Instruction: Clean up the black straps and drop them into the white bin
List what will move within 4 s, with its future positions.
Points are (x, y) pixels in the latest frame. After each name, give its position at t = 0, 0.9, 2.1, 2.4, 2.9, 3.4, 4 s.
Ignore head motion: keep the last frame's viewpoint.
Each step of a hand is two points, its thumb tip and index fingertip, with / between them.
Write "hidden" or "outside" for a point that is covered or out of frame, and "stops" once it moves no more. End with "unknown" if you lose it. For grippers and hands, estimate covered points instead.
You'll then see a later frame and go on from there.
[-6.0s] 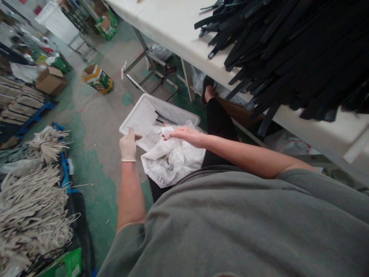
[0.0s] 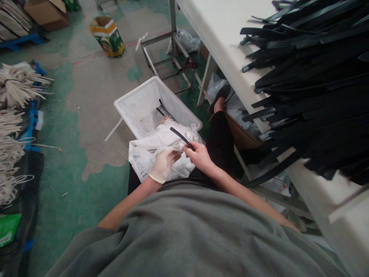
black strap: (187, 142) (188, 143) (189, 149) (188, 150) (187, 153) (184, 119) (186, 124)
clear plastic sleeve: (178, 151) (181, 153) (171, 144) (170, 143) (172, 146) (170, 111) (170, 115)
left hand: (174, 149)/(178, 148) (182, 149)/(183, 150) (167, 140)/(169, 142) (168, 138)/(168, 143) (172, 140)/(173, 144) (181, 116)/(182, 122) (179, 115)/(181, 118)
right hand: (184, 148)/(185, 154) (183, 148)/(186, 153) (192, 155)/(193, 164) (190, 156)/(192, 164) (187, 155)/(189, 163) (191, 132)/(191, 140) (191, 132)/(194, 140)

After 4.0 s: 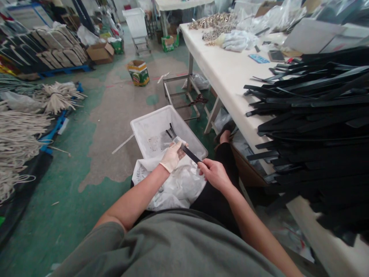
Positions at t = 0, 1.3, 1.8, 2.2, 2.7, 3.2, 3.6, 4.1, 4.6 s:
black strap: (195, 158) (200, 163) (185, 157) (186, 131) (176, 139) stops
clear plastic sleeve: (179, 142) (198, 163) (185, 156) (185, 131) (182, 141) hidden hidden hidden hidden
clear plastic sleeve: hidden hidden hidden hidden (197, 160) (192, 152) (186, 122) (187, 133) (181, 163)
left hand: (187, 144)/(188, 147) (200, 162)/(202, 165) (167, 140)/(177, 140) (171, 116)/(175, 116) (184, 167)/(183, 171) (181, 158)/(185, 177) (177, 152)/(187, 151) (157, 176)/(157, 174) (181, 176)/(181, 169)
right hand: (197, 161)/(199, 169) (199, 161)/(197, 158) (197, 170)/(194, 173) (206, 157)/(203, 159) (199, 160)/(200, 163) (192, 148)/(192, 151) (182, 93)/(183, 106) (214, 104)/(203, 117) (181, 153)/(180, 161)

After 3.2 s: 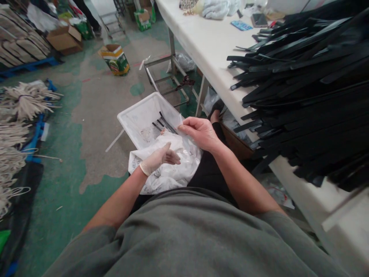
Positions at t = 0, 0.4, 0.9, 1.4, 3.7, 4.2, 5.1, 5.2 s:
clear plastic sleeve: (179, 132) (160, 94) (172, 114) (173, 146) (168, 151) (170, 154) (161, 155) (161, 154)
bunch of black straps: hidden hidden hidden hidden (304, 155) (246, 164) (182, 161) (183, 160)
left hand: (171, 141)/(178, 159) (162, 132)/(174, 131) (150, 162)/(151, 161) (174, 157)/(174, 152) (167, 150)/(168, 149) (167, 154)/(167, 151) (159, 150)/(159, 153) (158, 149)/(158, 151)
right hand: (178, 128)/(179, 132) (148, 59)/(153, 75) (197, 80)/(187, 96) (171, 137)/(171, 145) (314, 139)/(300, 131) (251, 167)/(252, 166) (174, 164)/(180, 168) (174, 164)/(179, 168)

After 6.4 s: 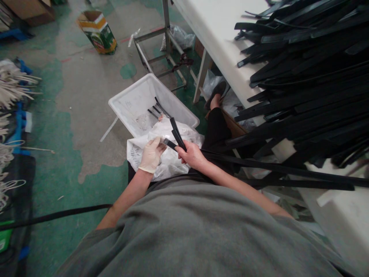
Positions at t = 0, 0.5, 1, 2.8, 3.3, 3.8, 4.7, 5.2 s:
clear plastic sleeve: (164, 141) (152, 132) (153, 125) hidden hidden hidden hidden hidden
bunch of black straps: (183, 145) (183, 146) (178, 143) (236, 135) (213, 135) (193, 135) (187, 141) (190, 130)
black strap: (172, 145) (167, 142) (162, 136) hidden hidden hidden hidden hidden
black strap: hidden hidden hidden hidden hidden (183, 138) (179, 144) (176, 135)
clear plastic sleeve: hidden hidden hidden hidden hidden (167, 122) (161, 128) (170, 130)
right hand: (177, 148)/(179, 151) (173, 147)/(178, 154) (169, 150)/(175, 154) (222, 138)/(210, 143) unknown

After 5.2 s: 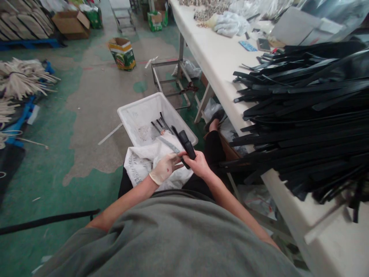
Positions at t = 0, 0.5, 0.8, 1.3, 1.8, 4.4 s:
bunch of black straps: (188, 147) (213, 163) (201, 130) (185, 140) (225, 136) (201, 141)
black strap: (175, 149) (163, 161) (167, 192) (185, 173) (178, 159) hidden
clear plastic sleeve: (170, 145) (163, 161) (167, 192) (187, 178) (175, 171) hidden
right hand: (182, 157)/(179, 157) (195, 181)/(195, 179) (191, 145)/(189, 147) (178, 148)/(180, 150) (204, 141)/(204, 136) (193, 152)/(189, 149)

